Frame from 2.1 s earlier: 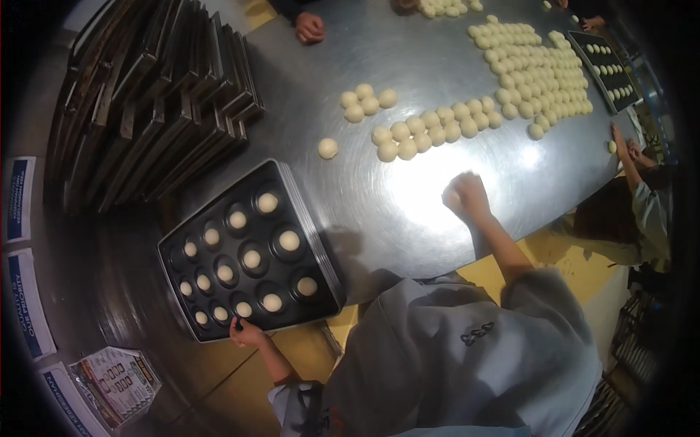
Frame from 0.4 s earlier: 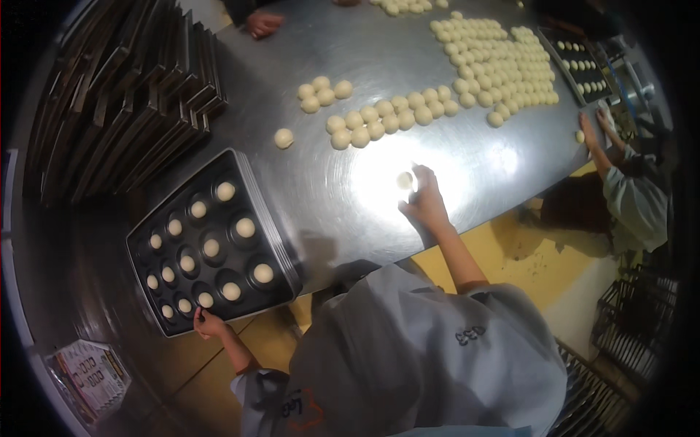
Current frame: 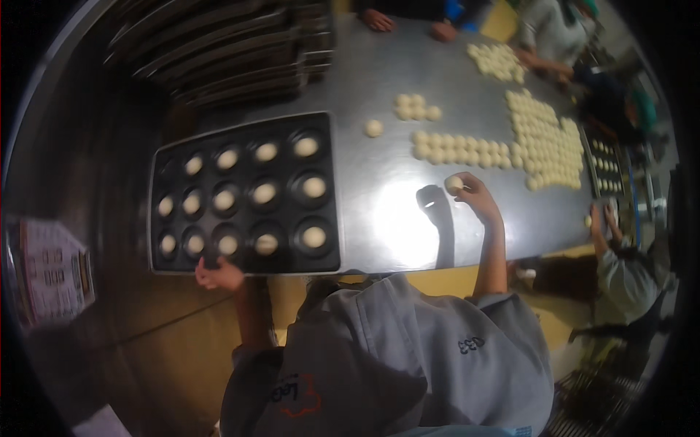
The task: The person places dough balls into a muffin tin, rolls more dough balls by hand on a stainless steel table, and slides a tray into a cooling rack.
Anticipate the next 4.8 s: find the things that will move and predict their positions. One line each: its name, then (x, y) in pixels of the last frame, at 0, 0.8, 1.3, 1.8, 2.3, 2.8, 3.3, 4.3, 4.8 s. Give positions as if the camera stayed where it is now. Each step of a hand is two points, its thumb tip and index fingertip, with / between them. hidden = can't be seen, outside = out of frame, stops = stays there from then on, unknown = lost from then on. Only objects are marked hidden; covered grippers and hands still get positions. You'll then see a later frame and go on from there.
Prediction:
black muffin tin with dough balls: (226, 200) (226, 200) (240, 200) (242, 197) (244, 200) (263, 197) (270, 190) (487, 374) (467, 391)
dough ball: (454, 184) (183, 161) (165, 176) (167, 178) (169, 183) (187, 171) (167, 158) (546, 343) (521, 371)
left hand: (219, 256)/(201, 257) (240, 260)/(207, 254) (177, 249)/(164, 239) (180, 219)/(167, 204) (182, 226)/(168, 210) (189, 197)/(186, 192) (166, 182)/(169, 182) (535, 306)/(533, 294) (521, 350)/(522, 340)
right hand: (448, 192)/(448, 181) (186, 169)/(178, 152) (342, 245)/(366, 240) (359, 240)/(372, 247) (378, 259)/(390, 267) (372, 254)/(381, 252) (411, 266)/(416, 265) (420, 435)/(413, 436) (399, 428)/(384, 426)

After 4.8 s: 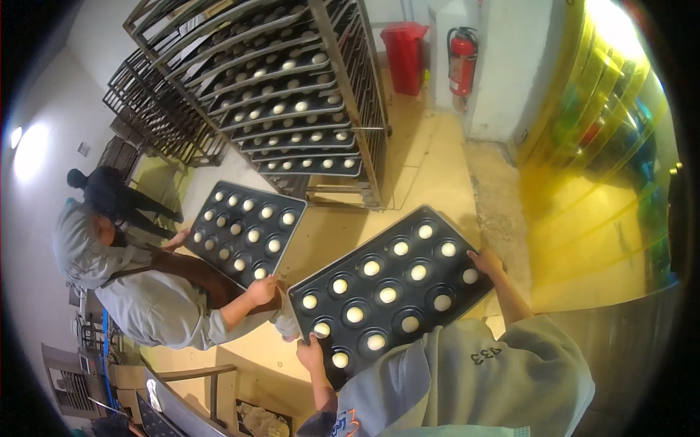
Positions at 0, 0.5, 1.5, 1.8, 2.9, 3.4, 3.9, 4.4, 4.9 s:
black muffin tin with dough balls: (387, 295) (405, 280) (408, 251) (410, 255) (418, 250) (421, 256) (405, 285) (411, 322) (412, 317)
dough ball: (310, 302) (335, 280) (336, 242) (338, 242) (340, 230) (344, 242) (322, 279) (322, 313) (319, 331)
left hand: (312, 334)/(308, 341) (332, 309)/(332, 321) (325, 279)/(323, 287) (324, 278)/(320, 286) (326, 281)/(319, 287) (334, 289)/(328, 294) (319, 323)/(316, 328) (319, 357)/(319, 363) (331, 369)/(331, 372)
right hand: (469, 255)/(480, 255) (480, 249)/(488, 255) (487, 233)/(490, 238) (489, 244)/(492, 251) (500, 245)/(502, 245) (499, 247)/(502, 248) (492, 265)/(494, 266) (492, 299)/(491, 295) (488, 271)/(485, 269)

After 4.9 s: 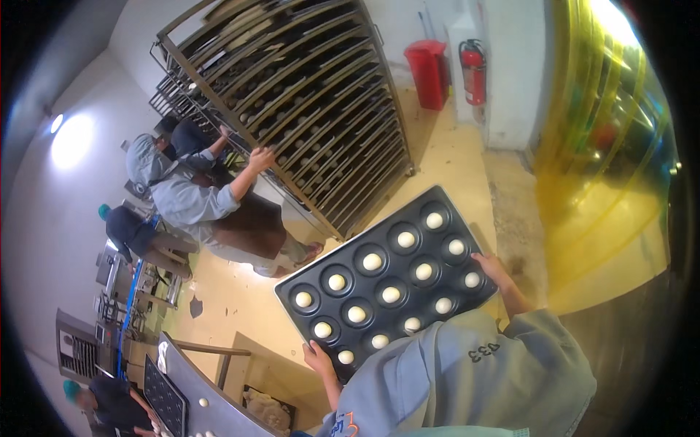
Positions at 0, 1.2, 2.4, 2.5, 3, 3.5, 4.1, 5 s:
black muffin tin with dough balls: (390, 294) (422, 194) outside outside outside outside outside outside
dough ball: (303, 299) (315, 189) hidden hidden hidden hidden hidden hidden
left hand: (313, 340)/(314, 344) (294, 261)/(291, 267) (38, 159)/(48, 138) (45, 142)/(56, 122) (102, 100)/(112, 88) (138, 82)/(144, 72) (173, 45)/(173, 39) outside
right hand: (475, 255)/(474, 254) (527, 176)/(520, 170) outside outside outside outside outside (381, 112)/(376, 118)

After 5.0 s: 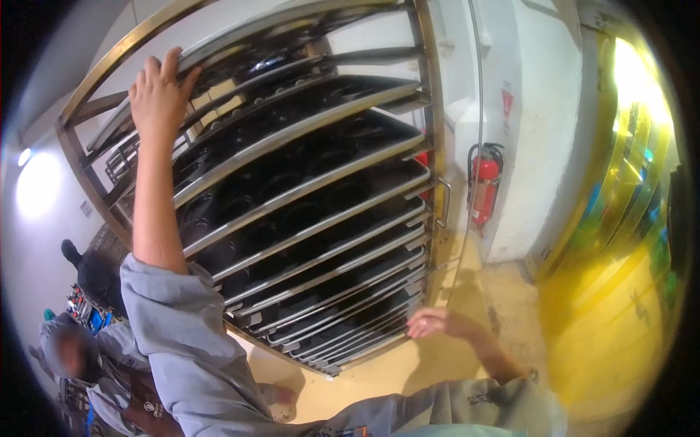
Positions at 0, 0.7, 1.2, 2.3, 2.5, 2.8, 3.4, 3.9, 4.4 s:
left hand: (195, 71)/(176, 52) (415, 431)/(401, 431) outside unknown
right hand: (421, 328)/(410, 329) (451, 351)/(450, 353) (406, 363)/(409, 360) unknown

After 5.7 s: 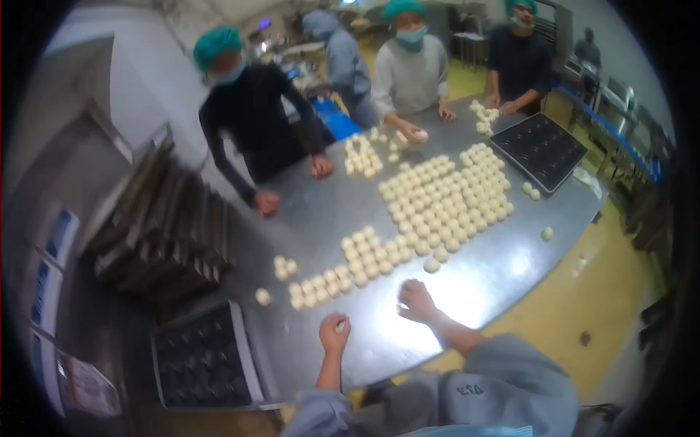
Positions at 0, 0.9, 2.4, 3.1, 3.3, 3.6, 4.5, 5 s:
dough ball: (340, 326) hidden (243, 382) stops
dough ball: (297, 303) (297, 303) (297, 303) (289, 299) (287, 333) (326, 366) hidden hidden
dough ball: (294, 290) (294, 290) (294, 290) (286, 291) (295, 320) (386, 335) hidden hidden
left hand: (348, 332)/(346, 328) (355, 338)/(353, 335) (256, 389)/(237, 374) (293, 290)/(291, 280) (299, 333)/(297, 317) (338, 360)/(326, 341) (338, 347)/(335, 344) (346, 361)/(343, 358)
right hand: (404, 314)/(404, 308) (420, 328)/(420, 324) (256, 366)/(242, 350) (425, 380)/(429, 373) (405, 353)/(408, 340) (383, 339)/(386, 330) (375, 326)/(375, 320) (382, 347)/(380, 342)

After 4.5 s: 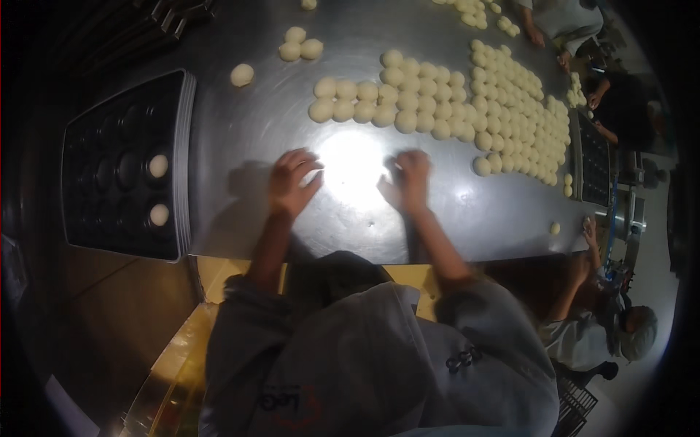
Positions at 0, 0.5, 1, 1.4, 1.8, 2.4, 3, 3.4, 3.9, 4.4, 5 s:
dough ball: hidden hidden (319, 197) (279, 199) (145, 206) (142, 214) (132, 217) stops
dough ball: hidden hidden (400, 206) (385, 197) (167, 110) stops
dough ball: (320, 110) (320, 110) (320, 110) (320, 110) (320, 110) (320, 105) (274, 188) (281, 203) (337, 206) (347, 195) (360, 181)
dough ball: (325, 88) (325, 88) (325, 88) (325, 88) (325, 88) (323, 87) (279, 168) (344, 182) (406, 198) (416, 225) (408, 184)
left hand: (317, 189)/(317, 185) (322, 214)/(321, 209) (328, 209)/(327, 187) (278, 217)/(278, 183) (147, 208)/(122, 191) (144, 210)/(123, 194) (267, 191)/(264, 173) (291, 193)/(293, 182) (330, 206)/(331, 197) (331, 218)/(331, 213) (359, 189)/(360, 180)
right hand: (381, 187)/(387, 181) (379, 220)/(382, 214) (399, 215)/(410, 188) (388, 207)/(387, 186) (187, 115)/(173, 98) (312, 112)/(315, 88) (273, 195)/(289, 153) (424, 191)/(437, 181) (393, 202)/(401, 200) (400, 227)/(404, 223) (400, 190)/(409, 186)

